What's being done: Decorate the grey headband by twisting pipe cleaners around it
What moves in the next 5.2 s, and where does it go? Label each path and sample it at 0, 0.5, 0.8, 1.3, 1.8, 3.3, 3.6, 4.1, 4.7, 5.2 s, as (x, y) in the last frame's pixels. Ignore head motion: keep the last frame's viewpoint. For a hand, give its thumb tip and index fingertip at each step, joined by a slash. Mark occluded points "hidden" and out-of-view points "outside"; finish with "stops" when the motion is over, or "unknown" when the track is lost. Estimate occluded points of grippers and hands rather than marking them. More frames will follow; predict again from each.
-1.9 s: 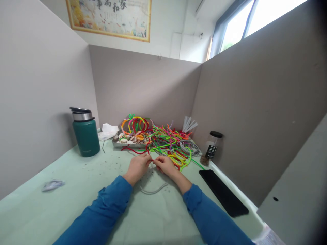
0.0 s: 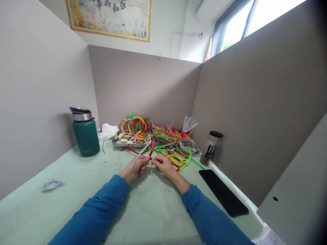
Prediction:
grey headband with pink wrapping: (140, 154) (139, 152) (137, 152) (139, 154) (142, 158) (149, 172) (149, 175) (154, 191) (154, 194) (152, 187)
red pipe cleaner: (151, 156) (151, 156) (152, 160) (153, 166) (152, 173) (154, 159) (153, 157) (152, 159) (153, 160) (148, 156)
left hand: (151, 157)/(149, 161) (151, 158)/(149, 162) (150, 157)/(148, 161) (152, 161)/(149, 164) (152, 161)/(148, 164) (153, 157)/(149, 164) (152, 155)/(147, 163) (153, 158)/(149, 163) (154, 158)/(148, 164) (148, 154)/(143, 158)
right hand: (152, 160)/(153, 165) (153, 160)/(153, 165) (156, 156)/(153, 162) (153, 162)/(152, 158) (152, 163)/(152, 160) (153, 161)/(151, 159) (153, 160)/(152, 158) (154, 160)/(153, 159) (154, 161)/(153, 161) (154, 160)/(154, 156)

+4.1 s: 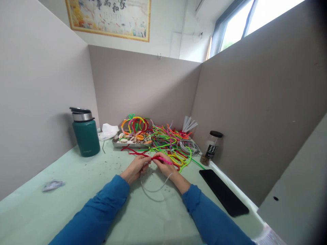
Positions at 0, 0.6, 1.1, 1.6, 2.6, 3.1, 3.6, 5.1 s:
grey headband with pink wrapping: (155, 191) (154, 194) (152, 187) (149, 181) (153, 190) (154, 185) (155, 187) (143, 156)
red pipe cleaner: (152, 159) (153, 159) (148, 155) (145, 153) (152, 158) (153, 155) (154, 155) (154, 162)
left hand: (153, 157)/(150, 163) (154, 158)/(148, 163) (148, 154)/(143, 158) (143, 153)/(140, 156) (151, 156)/(147, 160) (151, 158)/(152, 156) (152, 157)/(153, 158) (153, 157)/(150, 163)
right hand: (154, 160)/(153, 159) (154, 161)/(154, 161) (154, 159)/(155, 156) (159, 153)/(155, 153) (154, 159)/(154, 159) stops

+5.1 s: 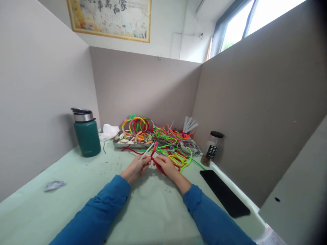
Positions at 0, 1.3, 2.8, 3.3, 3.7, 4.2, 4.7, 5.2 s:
grey headband with pink wrapping: (143, 156) (147, 161) (149, 166) (153, 178) (155, 190) (154, 193) (155, 188) (156, 186)
red pipe cleaner: (154, 162) (145, 169) (153, 160) (153, 159) (151, 159) (150, 159) (152, 157) (154, 155)
left hand: (153, 157)/(150, 163) (154, 159)/(153, 165) (152, 159)/(147, 165) (153, 157)/(150, 163) (153, 158)/(148, 163) (151, 158)/(147, 162) (152, 156)/(150, 161) (151, 158)/(152, 155)
right hand: (155, 158)/(154, 165) (153, 160)/(154, 159) (154, 160)/(153, 160) (156, 158)/(156, 159) (155, 159)/(153, 159) (154, 159)/(153, 158) (156, 157)/(155, 156) (157, 156)/(156, 155)

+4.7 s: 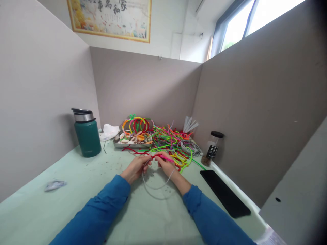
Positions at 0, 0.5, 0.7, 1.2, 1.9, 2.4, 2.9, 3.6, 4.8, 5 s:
grey headband with pink wrapping: (156, 189) (156, 186) (156, 185) (156, 186) (136, 153) (134, 151) (138, 151) (151, 167) (154, 174) (154, 176)
red pipe cleaner: (153, 157) (154, 155) (155, 155) (155, 156) (153, 159) (155, 159) (154, 164) (158, 171) (156, 172) (156, 172)
left hand: (152, 156)/(150, 161) (152, 158)/(152, 155) (152, 158)/(153, 155) (153, 158)/(154, 158) (151, 152)/(150, 157) (152, 155)/(151, 157) (153, 157)/(151, 160) (156, 162)/(152, 165) stops
right hand: (157, 157)/(155, 156) (157, 156)/(156, 155) (157, 156)/(155, 156) (156, 157)/(155, 156) (154, 159)/(155, 163) (156, 159)/(157, 164) (156, 157)/(156, 166) (155, 159)/(155, 161) stops

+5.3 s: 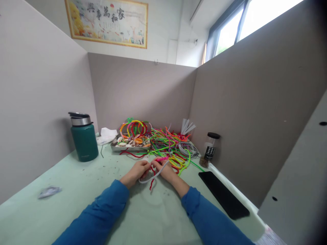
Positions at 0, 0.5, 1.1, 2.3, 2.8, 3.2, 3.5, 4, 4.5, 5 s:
grey headband with pink wrapping: (152, 178) (155, 186) (155, 186) (157, 193) (159, 192) (159, 190) (159, 190) (156, 189) (153, 176) (156, 185)
red pipe cleaner: (154, 174) (156, 171) (152, 171) (149, 167) (150, 168) (152, 166) (148, 162) (152, 160) stops
left hand: (154, 163)/(149, 170) (153, 163)/(150, 168) (153, 163)/(149, 168) (151, 163)/(150, 165) (151, 167)/(151, 164) (152, 164)/(151, 164) (152, 161)/(151, 162) (152, 161)/(149, 166) stops

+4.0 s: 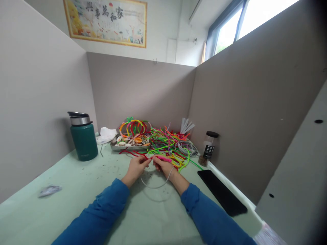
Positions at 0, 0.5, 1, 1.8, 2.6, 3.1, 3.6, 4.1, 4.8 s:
grey headband with pink wrapping: (155, 187) (152, 175) (155, 184) (155, 191) (150, 196) (150, 195) (154, 186) (154, 187) (152, 184)
left hand: (151, 159)/(148, 165) (152, 160)/(149, 166) (152, 160)/(149, 165) (150, 160)/(148, 163) (149, 160)/(145, 164) (149, 160)/(146, 164) (149, 159)/(149, 158) stops

